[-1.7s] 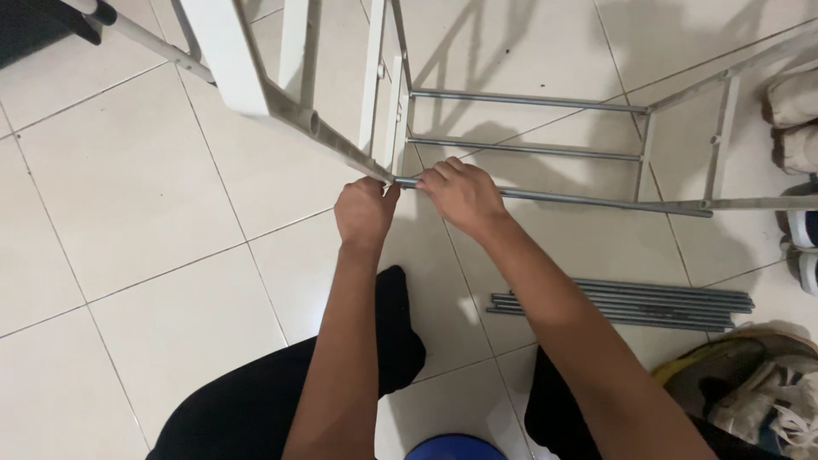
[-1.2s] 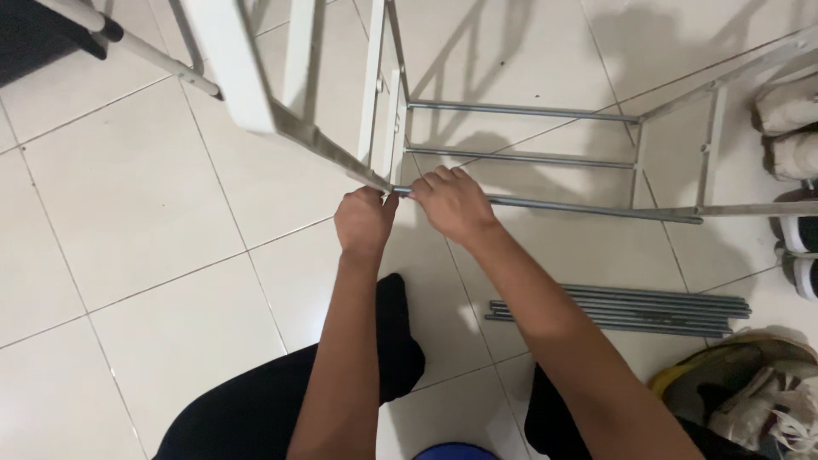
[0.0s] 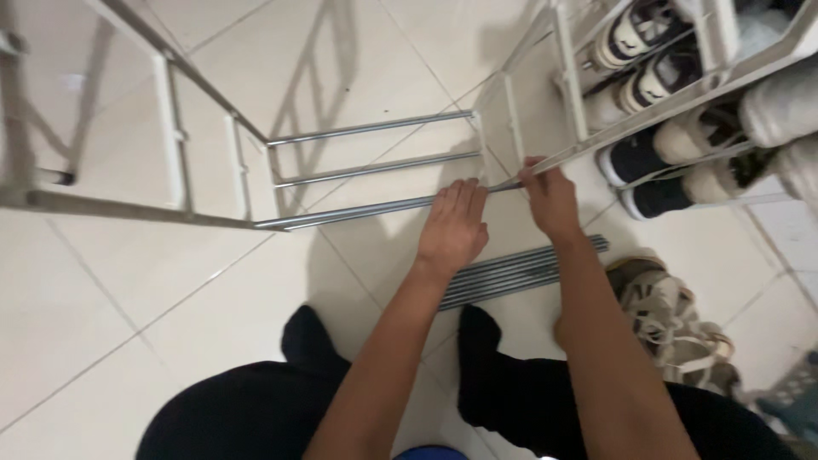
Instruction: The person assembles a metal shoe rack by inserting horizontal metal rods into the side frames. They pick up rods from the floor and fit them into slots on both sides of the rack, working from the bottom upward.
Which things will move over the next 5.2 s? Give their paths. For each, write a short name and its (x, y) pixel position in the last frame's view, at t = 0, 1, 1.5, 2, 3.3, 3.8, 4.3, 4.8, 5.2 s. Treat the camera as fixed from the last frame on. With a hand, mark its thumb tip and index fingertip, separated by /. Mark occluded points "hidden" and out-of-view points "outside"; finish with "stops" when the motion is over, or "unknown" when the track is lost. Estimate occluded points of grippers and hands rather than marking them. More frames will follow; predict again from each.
grey metal rod: (390, 206) (358, 203) (351, 202) (349, 201) (353, 193) (353, 190) (365, 254) stops
white plastic rack side frame: (173, 134) (173, 134) (173, 134) (173, 134) (117, 115) (120, 113) (134, 138) stops
white plastic rack side frame: (569, 74) (547, 93) (545, 91) (534, 91) (517, 80) (510, 73) (547, 162) stops
left hand: (479, 226)/(481, 189) (498, 203)/(477, 195) (483, 195)/(477, 197) (484, 196)/(482, 190) (264, 203)/(210, 204) (269, 200)/(211, 208) (295, 218)/(222, 228) (391, 270)/(372, 238) (385, 264)/(366, 232)
right hand: (524, 172)/(530, 164) (505, 191)/(510, 180) (498, 195)/(502, 186) (491, 196)/(497, 191) (477, 170)/(493, 166) (481, 164)/(486, 168) (483, 186)/(504, 170) (484, 267)/(475, 257) (484, 272)/(475, 265)

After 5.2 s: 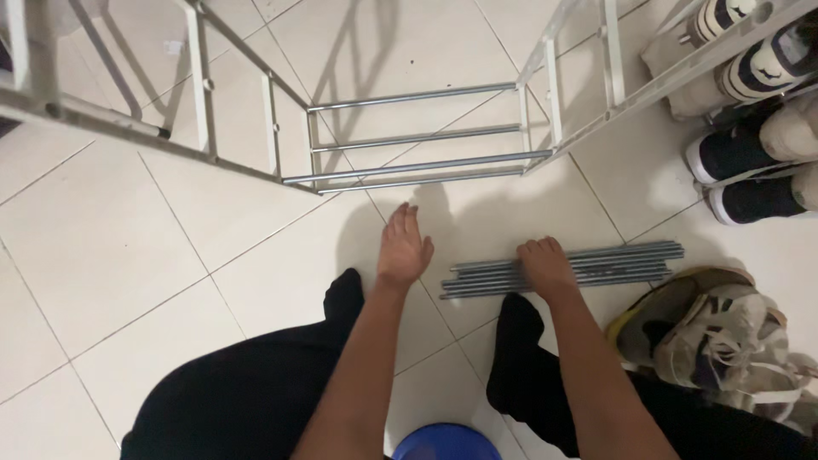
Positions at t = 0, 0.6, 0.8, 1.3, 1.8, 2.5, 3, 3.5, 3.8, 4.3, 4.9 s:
grey metal rod: (565, 254) (573, 224) (581, 223) (627, 254) (524, 245) (447, 177) (439, 184) (437, 184) stops
white plastic rack side frame: (204, 84) (204, 84) (220, 115) (250, 145) (222, 173) (220, 147) (221, 133) (228, 133) (220, 129) (217, 126) (216, 121)
left hand: (429, 241)/(412, 207) (333, 210)/(311, 167) (333, 212)/(312, 190) (361, 216)/(346, 208) (344, 225)/(321, 182) (301, 195)/(281, 169) (298, 188)/(282, 161) stops
right hand: (532, 262)/(523, 254) (506, 197)/(506, 166) (509, 196)/(508, 185) (533, 212)/(533, 201) (423, 205)/(436, 195) (370, 184)/(361, 159) (372, 190)/(363, 169) (358, 181)/(364, 174) (352, 176)/(358, 177) (342, 174)/(350, 174) (331, 170)/(342, 178)

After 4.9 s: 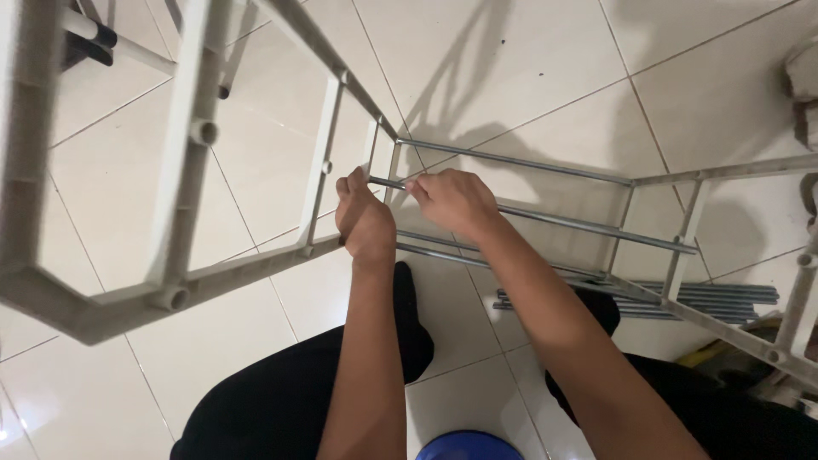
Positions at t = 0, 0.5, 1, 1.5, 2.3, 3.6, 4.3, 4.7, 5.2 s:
grey metal rod: (532, 215) (532, 209) (530, 212) (531, 212) (532, 200) (499, 207) (495, 209) (493, 211) (489, 212)
white plastic rack side frame: (322, 167) (321, 160) (325, 161) (327, 161) (282, 244) stops
white plastic rack side frame: (805, 261) (805, 261) (805, 261) (805, 261) (805, 261) (801, 179) (782, 170) stops
left hand: (368, 197)/(359, 170) (368, 197)/(357, 170) (369, 193)/(357, 168) (366, 189)/(356, 165) (446, 194)/(421, 148) (688, 178)/(644, 193) (672, 172)/(625, 196) (669, 173)/(621, 196) (648, 178)/(623, 198)
right hand: (411, 185)/(421, 193) (405, 191)/(421, 187) (399, 182)/(417, 186) (397, 177)/(413, 188) (527, 205)/(544, 191) (659, 178)/(671, 190) (651, 178)/(658, 188) (645, 184)/(653, 191) (640, 186)/(653, 193)

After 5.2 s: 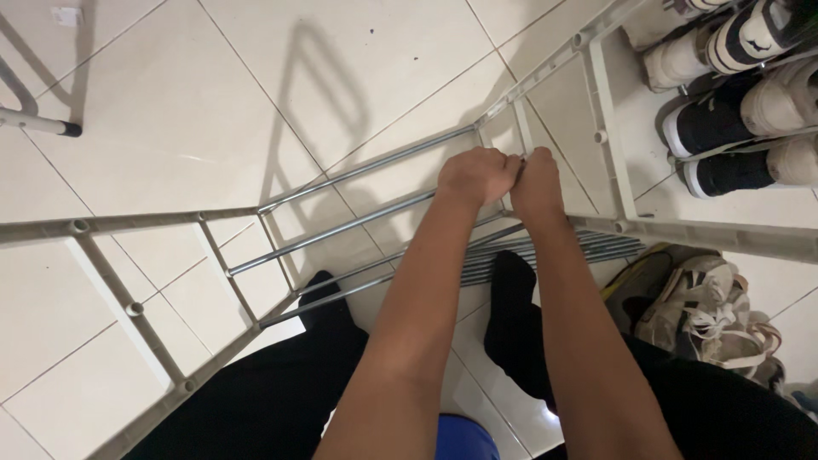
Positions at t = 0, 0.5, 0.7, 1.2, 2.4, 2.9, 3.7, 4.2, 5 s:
grey metal rod: (377, 215) (377, 214) (375, 212) (392, 202) (380, 199) (383, 199) (389, 187) (418, 170) (418, 170)
white plastic rack side frame: (132, 309) (132, 309) (132, 309) (146, 285) (154, 261) (151, 250) (154, 242) (144, 205) (144, 205)
white plastic rack side frame: (607, 137) (605, 138) (604, 133) (607, 123) (626, 118) (628, 119) (643, 107) (695, 58) (695, 58)
left hand: (514, 155)/(501, 175) (515, 157)/(500, 179) (511, 163)/(497, 171) (289, 221)/(232, 224) (266, 216)/(218, 227) (300, 205)/(209, 215) (315, 201)/(222, 224) (388, 225)/(357, 203) (415, 277)/(419, 265)
right hand: (515, 160)/(528, 165) (510, 158)/(528, 164) (499, 168)/(527, 160) (496, 151)/(529, 155) (508, 146)/(544, 145) (464, 199)/(507, 156) (469, 167)/(519, 141) (510, 146)/(535, 120) (514, 263)/(506, 245)

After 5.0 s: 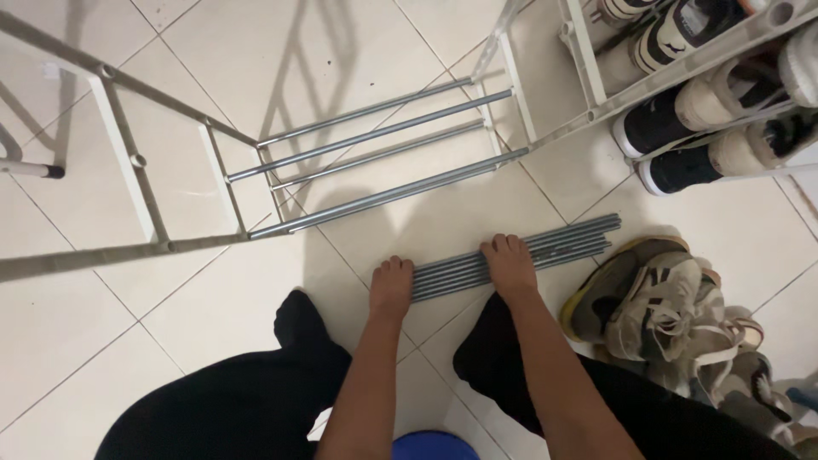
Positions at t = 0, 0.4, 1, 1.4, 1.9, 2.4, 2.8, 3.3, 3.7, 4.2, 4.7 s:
grey metal rod: (509, 245) (515, 244) (570, 220) (524, 215) (490, 231) (484, 246) (423, 185) (413, 166) (404, 159) (399, 149) (397, 150)
white plastic rack side frame: (134, 161) (134, 161) (134, 161) (178, 179) (194, 173) (216, 177) (205, 198) (204, 226) (194, 230) stops
left hand: (401, 284)/(404, 273) (400, 274)/(404, 260) (380, 236)/(359, 227) (297, 245)/(266, 218) (294, 242)/(270, 230) (290, 211)/(240, 175) (263, 172)/(222, 149) (249, 171)/(223, 166) (243, 165)/(229, 174) (242, 169)/(230, 174) (239, 170)/(226, 170)
right hand: (494, 264)/(485, 248) (496, 256)/(487, 244) (495, 240)/(508, 227) (438, 206)/(442, 192) (433, 242)/(419, 220) (423, 261)/(424, 242) (358, 152)/(371, 146) (330, 164)/(336, 153) (316, 166)/(320, 157) (304, 165)/(302, 151) (289, 157)/(299, 158)

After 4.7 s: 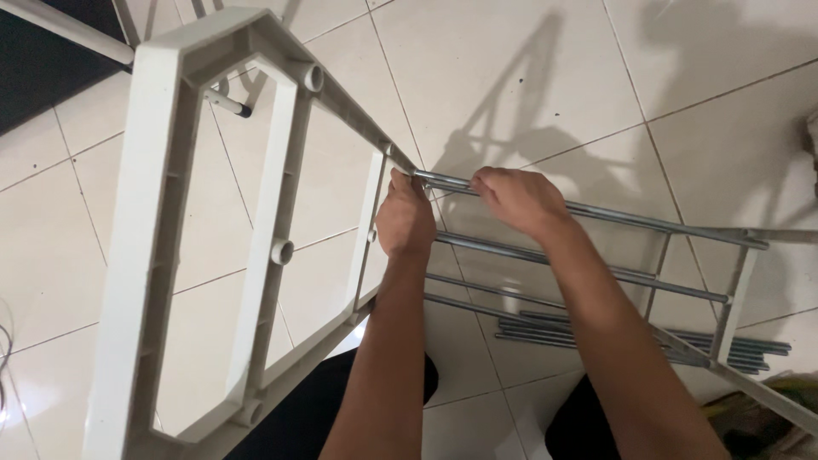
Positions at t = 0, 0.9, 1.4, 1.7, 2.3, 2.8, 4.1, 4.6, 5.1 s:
right hand: (474, 184)/(479, 184) (452, 186)/(463, 182) (445, 179)/(457, 175) (439, 172)/(449, 182) (430, 166)/(438, 177) (443, 178)/(448, 177) (460, 184)/(477, 182) (449, 183)/(468, 181) (446, 178)/(464, 178)

